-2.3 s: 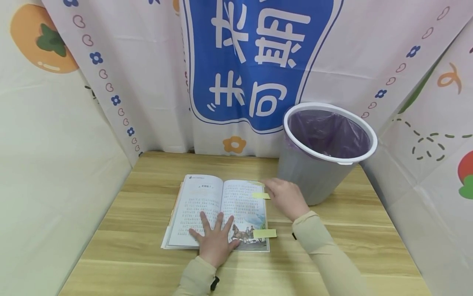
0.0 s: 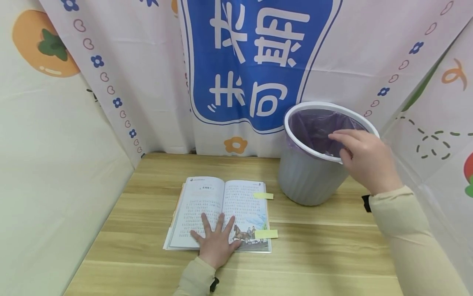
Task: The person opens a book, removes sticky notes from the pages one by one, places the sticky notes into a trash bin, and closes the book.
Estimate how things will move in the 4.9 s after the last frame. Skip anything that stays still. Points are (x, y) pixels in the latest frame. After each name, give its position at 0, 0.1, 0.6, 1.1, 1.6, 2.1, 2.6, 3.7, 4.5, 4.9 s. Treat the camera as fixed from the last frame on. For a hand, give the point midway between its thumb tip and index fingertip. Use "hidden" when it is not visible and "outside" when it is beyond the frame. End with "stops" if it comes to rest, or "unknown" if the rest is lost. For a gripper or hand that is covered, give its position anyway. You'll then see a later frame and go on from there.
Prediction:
yellow sticky note: (266, 234) (266, 234) (266, 234) (266, 234) (266, 234) (264, 234) (263, 234) (262, 234) (265, 232) (275, 223)
right hand: (330, 141) (328, 150) (312, 214) (288, 241) (269, 235) (261, 234) (261, 233) (262, 235) (264, 230) (273, 223)

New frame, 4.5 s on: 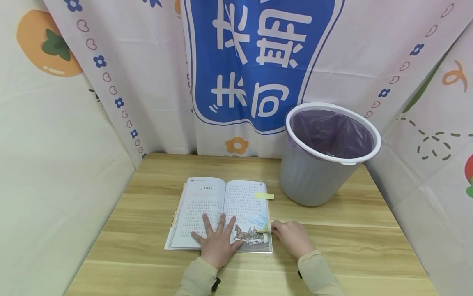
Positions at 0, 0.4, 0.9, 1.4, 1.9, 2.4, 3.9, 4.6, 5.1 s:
yellow sticky note: (266, 232) (276, 223) (318, 176) (346, 128) (332, 131) hidden hidden hidden hidden
right hand: (265, 230) (275, 223) (322, 181) (355, 133) (334, 130) (328, 135) (277, 198) (269, 201) (263, 194)

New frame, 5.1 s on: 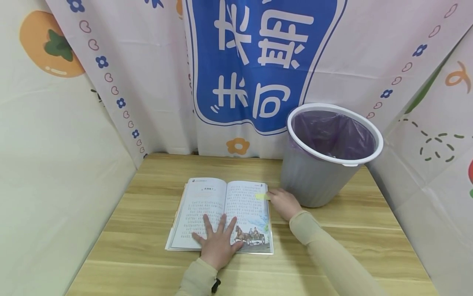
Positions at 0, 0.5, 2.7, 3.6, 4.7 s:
yellow sticky note: (264, 197) (261, 196) (296, 170) (339, 132) (332, 134)
right hand: (264, 195) (261, 198) (299, 174) (341, 136) (332, 134)

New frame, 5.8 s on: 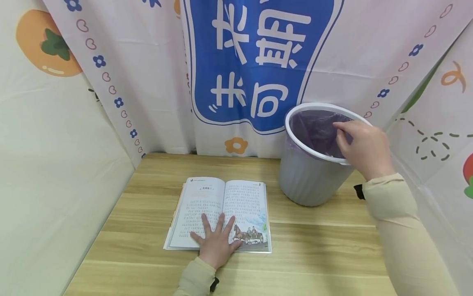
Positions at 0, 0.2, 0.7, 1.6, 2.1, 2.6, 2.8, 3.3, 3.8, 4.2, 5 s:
illustrated paperback book: (221, 215) (221, 215) (221, 215) (221, 215) (221, 215) (225, 217) (226, 217) (227, 216) (243, 212) (239, 211) (221, 212)
right hand: (329, 127) (324, 139) (283, 197) (264, 220) (264, 215) (263, 208) (263, 207) (261, 209) (270, 199) (253, 189) (208, 199)

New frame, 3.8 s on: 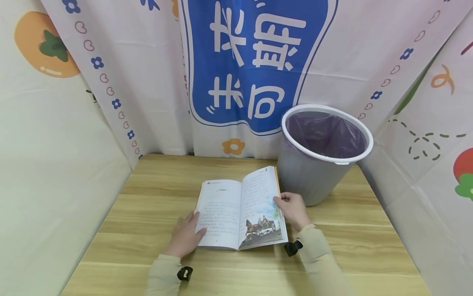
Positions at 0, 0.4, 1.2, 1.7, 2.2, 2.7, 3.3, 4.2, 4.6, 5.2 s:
illustrated paperback book: (240, 212) (236, 211) (218, 212) (219, 214) (219, 214) (219, 214) (219, 214) (220, 211) (229, 205) (268, 187)
left hand: (196, 220) (193, 222) (184, 217) (189, 220) (190, 219) (190, 219) (191, 219) (192, 219) (202, 220) (193, 214)
right hand: (267, 199) (250, 189) (206, 200) (211, 209) (211, 210) (233, 203) (233, 219) (227, 210) (237, 198) (271, 199)

